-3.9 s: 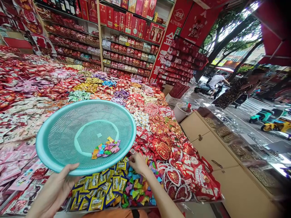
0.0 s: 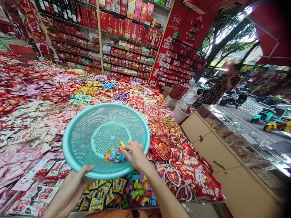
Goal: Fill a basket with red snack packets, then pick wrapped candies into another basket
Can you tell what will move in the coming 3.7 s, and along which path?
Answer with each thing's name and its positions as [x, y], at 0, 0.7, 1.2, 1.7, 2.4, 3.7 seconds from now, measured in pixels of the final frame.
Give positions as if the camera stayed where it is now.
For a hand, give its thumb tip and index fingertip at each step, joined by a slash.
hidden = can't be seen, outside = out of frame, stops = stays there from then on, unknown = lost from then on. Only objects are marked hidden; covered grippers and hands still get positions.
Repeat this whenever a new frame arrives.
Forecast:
turquoise plastic basket: [106, 140] [96, 139] [89, 138] [91, 139] [96, 138] [93, 138]
right hand: [122, 150]/[121, 153] [142, 161]/[140, 160] [142, 160]/[142, 162] [142, 162]/[141, 162] [149, 149]/[150, 152] [135, 169]/[136, 162]

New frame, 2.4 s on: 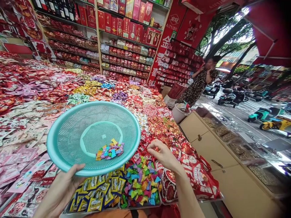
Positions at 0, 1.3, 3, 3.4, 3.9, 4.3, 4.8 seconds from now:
turquoise plastic basket: [94, 138] [91, 139] [95, 137] [102, 140] [99, 139] [93, 138] [93, 138]
small purple wrapped candy: hidden hidden [145, 154] [122, 151] hidden hidden hidden
left hand: [86, 164]/[83, 162] [85, 165]/[83, 157] [88, 161]/[84, 161] [92, 164]/[91, 163] [91, 164]/[88, 163] [87, 162]/[84, 162] [86, 163]/[84, 163]
right hand: [148, 149]/[148, 152] [134, 169]/[135, 162] [147, 148]/[146, 152] [125, 148]/[123, 151] [140, 145]/[139, 143] [133, 173]/[134, 169] [132, 171]/[133, 171]

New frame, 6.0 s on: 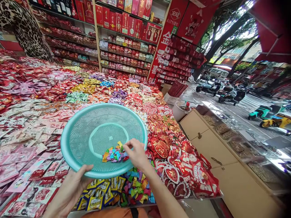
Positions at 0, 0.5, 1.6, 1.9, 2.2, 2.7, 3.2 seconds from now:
turquoise plastic basket: [104, 140] [102, 139] [94, 137] [96, 138] [102, 140] [102, 138] [101, 141]
small yellow wrapped candy: hidden hidden [144, 175] [145, 166] [135, 146] [126, 141] [125, 142]
left hand: [96, 165]/[93, 164] [93, 164]/[90, 163] [86, 162]/[84, 161] [89, 163]/[87, 163] [93, 165]/[90, 163] [91, 164]/[88, 163] [88, 166]/[88, 163]
right hand: [125, 145]/[125, 150] [128, 144]/[128, 144] [147, 171]/[146, 173] [150, 163]/[150, 166] [140, 142]/[139, 145] [141, 141]/[140, 135] [154, 164]/[153, 160]

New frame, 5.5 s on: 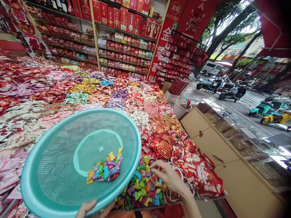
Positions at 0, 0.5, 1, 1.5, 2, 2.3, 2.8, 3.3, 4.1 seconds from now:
turquoise plastic basket: hidden hidden [80, 159] [73, 160] [75, 159] [76, 159] [86, 160] [85, 159] [84, 157]
small red wrapped candy: hidden hidden hidden hidden hidden hidden [130, 152] [122, 158] [123, 157]
right hand: [152, 168]/[150, 172] [124, 151]/[121, 153] [148, 140]/[146, 135] [154, 162]/[153, 160] [151, 158]/[153, 164] [155, 156]/[157, 163] [133, 147]/[134, 153] [123, 155]/[125, 159] [151, 167]/[152, 168]

